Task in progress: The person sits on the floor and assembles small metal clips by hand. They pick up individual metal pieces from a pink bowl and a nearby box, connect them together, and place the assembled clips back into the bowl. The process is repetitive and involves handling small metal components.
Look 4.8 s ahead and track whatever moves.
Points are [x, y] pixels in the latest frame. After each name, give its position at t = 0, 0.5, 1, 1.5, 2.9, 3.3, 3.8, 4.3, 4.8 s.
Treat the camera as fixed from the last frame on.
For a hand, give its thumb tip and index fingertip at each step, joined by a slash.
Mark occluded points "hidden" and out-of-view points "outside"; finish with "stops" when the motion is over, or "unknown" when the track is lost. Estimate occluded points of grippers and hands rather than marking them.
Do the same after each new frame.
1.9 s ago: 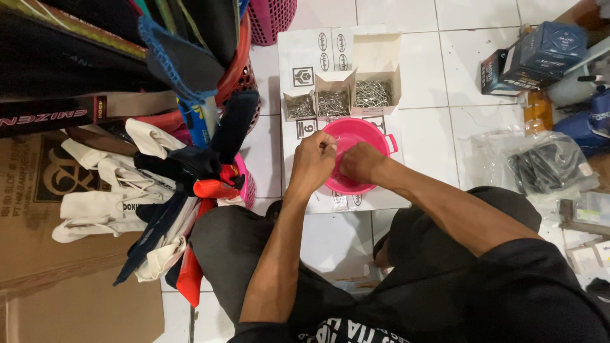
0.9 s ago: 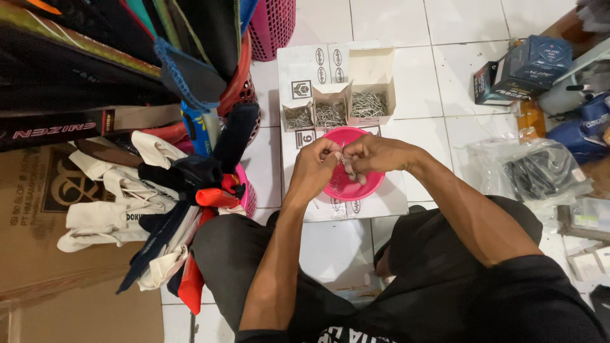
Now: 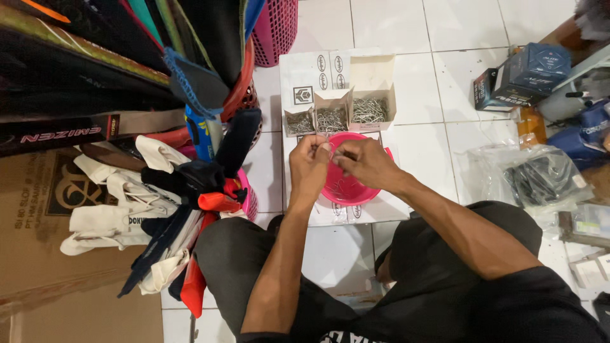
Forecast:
small metal hook: [326, 140] [327, 139] [251, 123] [255, 121] [276, 124] [322, 144] [335, 156] [331, 150] [331, 146]
small metal hook: hidden hidden hidden hidden hidden [336, 168] [343, 163] [340, 160] [336, 153]
left hand: [326, 147]/[329, 144] [329, 145]/[328, 142] [261, 136]/[260, 132] [263, 134]/[262, 129] [282, 135]/[282, 132] [324, 154]/[329, 151] [332, 155]/[336, 152] stops
right hand: [337, 163]/[333, 162] [335, 151]/[333, 149] [315, 126]/[316, 126] [312, 139]/[316, 136] [336, 180]/[335, 184] [342, 168]/[342, 172] [352, 158]/[350, 166] [349, 169]/[343, 156] [343, 159]/[339, 159]

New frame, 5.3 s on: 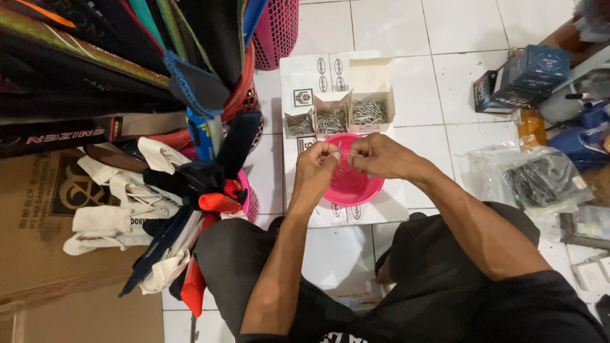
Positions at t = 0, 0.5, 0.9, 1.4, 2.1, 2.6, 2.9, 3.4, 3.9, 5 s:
small metal hook: [339, 150] [329, 142] [264, 129] [253, 125] [264, 123] [263, 125] [279, 130] [335, 155] [335, 156] [340, 156]
small metal hook: [348, 160] [334, 150] hidden hidden hidden hidden hidden hidden hidden hidden
left hand: [336, 158]/[341, 154] [324, 146]/[326, 142] [270, 137]/[268, 131] [261, 136]/[260, 134] [267, 136]/[266, 134] [269, 136]/[269, 133] [281, 138]/[281, 134] [332, 157]/[336, 153] [331, 157]/[334, 154] [337, 154]/[341, 152]
right hand: [355, 164]/[359, 169] [337, 158]/[336, 162] [318, 140]/[320, 136] [311, 127]/[315, 128] [330, 177]/[336, 177] [326, 181]/[330, 177] [332, 178]/[332, 175] [354, 155]/[351, 153] [352, 157]/[348, 157] [355, 165]/[351, 165]

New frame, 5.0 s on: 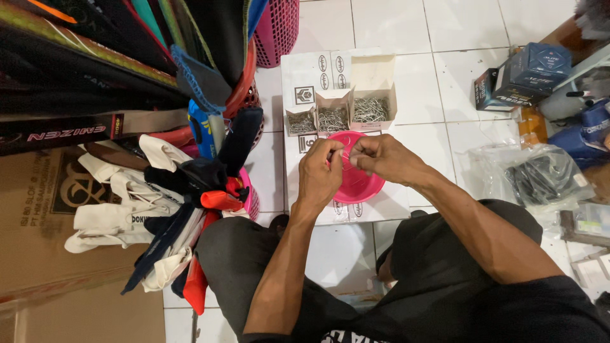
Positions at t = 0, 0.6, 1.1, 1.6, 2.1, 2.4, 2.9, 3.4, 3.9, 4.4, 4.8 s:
small metal hook: [341, 153] [341, 150] [339, 143] [269, 126] [256, 122] [256, 121] [266, 122] [278, 126] [336, 148] [332, 139] [301, 133]
left hand: [338, 151]/[342, 149] [337, 149]/[342, 146] [340, 150]/[340, 146] [275, 131]/[272, 126] [263, 133]/[261, 129] [264, 133]/[262, 129] [272, 133]/[271, 130] [282, 135]/[283, 132] [334, 148]/[335, 145] [333, 149]/[333, 145] [300, 136]/[298, 132]
right hand: [355, 163]/[352, 163] [353, 159]/[352, 154] [347, 152]/[349, 150] [328, 143]/[328, 140] [313, 119]/[314, 123] [312, 140]/[319, 141] [328, 167]/[332, 170] [332, 166]/[332, 164] [350, 145]/[347, 144] [348, 147]/[350, 147] [338, 144]/[339, 144]

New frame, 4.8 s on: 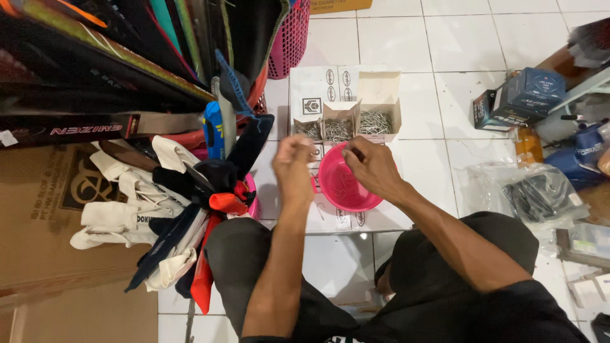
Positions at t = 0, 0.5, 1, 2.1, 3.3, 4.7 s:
small metal hook: [311, 140] [269, 128] [277, 129] [326, 143] [339, 151] [281, 129]
left hand: [310, 143]/[308, 139] [277, 140]/[275, 137] [283, 139]/[282, 136] [329, 151]/[330, 148] [339, 159]/[341, 154] [288, 140]/[287, 137]
right hand: [345, 152]/[346, 153] [321, 136]/[324, 139] [346, 180]/[348, 179] [336, 192]/[337, 193] [362, 160]/[359, 158] [342, 165]/[343, 165]

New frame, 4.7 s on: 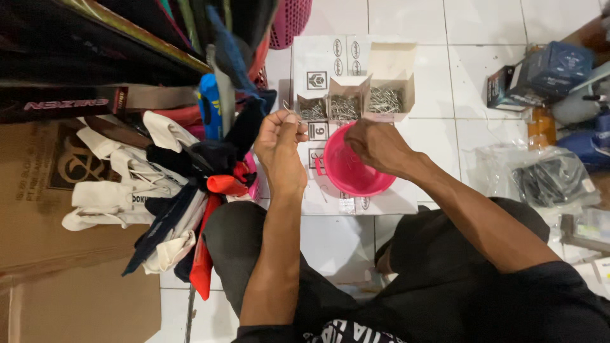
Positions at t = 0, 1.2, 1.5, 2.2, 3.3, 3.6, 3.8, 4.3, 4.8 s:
small metal hook: [286, 107] [304, 110] [321, 119] [358, 139] [345, 126] [306, 114] [276, 105] [275, 105] [292, 107]
small metal hook: hidden hidden [346, 155] [364, 137] [350, 133] hidden hidden hidden hidden
left hand: [293, 119]/[292, 116] [308, 123]/[307, 120] [330, 134]/[335, 131] [354, 144]/[358, 139] [346, 133]/[347, 131] [305, 119]/[305, 115] [283, 120]/[282, 116] [281, 120]/[281, 116] [297, 120]/[296, 117]
right hand: [350, 147]/[350, 146] [342, 162]/[342, 161] [355, 160]/[353, 159] [365, 152]/[359, 139] [352, 139]/[354, 139] [350, 132]/[352, 131] [335, 127]/[339, 125] [323, 115]/[331, 117] [371, 168]/[373, 169]

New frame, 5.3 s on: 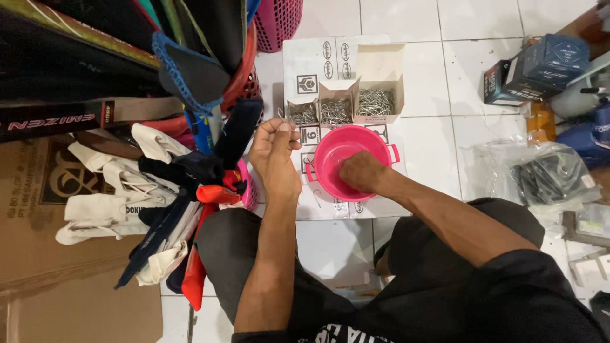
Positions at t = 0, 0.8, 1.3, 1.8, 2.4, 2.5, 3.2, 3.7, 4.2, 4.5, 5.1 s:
small metal hook: [281, 114] [341, 142] [336, 136] [337, 133] [296, 121] [289, 119] [274, 126] [308, 132] [327, 133] [343, 136] [333, 131]
left hand: [286, 126]/[285, 123] [338, 146]/[341, 142] [339, 143]/[341, 140] [337, 141]/[340, 136] [312, 133]/[314, 126] [291, 128]/[286, 120] [276, 136]/[276, 128] [305, 138]/[308, 132] [323, 141]/[328, 134] [343, 142]/[345, 136] [332, 136]/[334, 131]
right hand: [351, 173]/[353, 180] [358, 148]/[352, 147] [347, 144]/[341, 141] [350, 152]/[348, 158] [343, 144]/[341, 147] [343, 136]/[342, 135] [315, 124]/[323, 121] [343, 167]/[350, 165] [347, 163]/[345, 161] [353, 156]/[346, 146] [345, 149]/[344, 154]

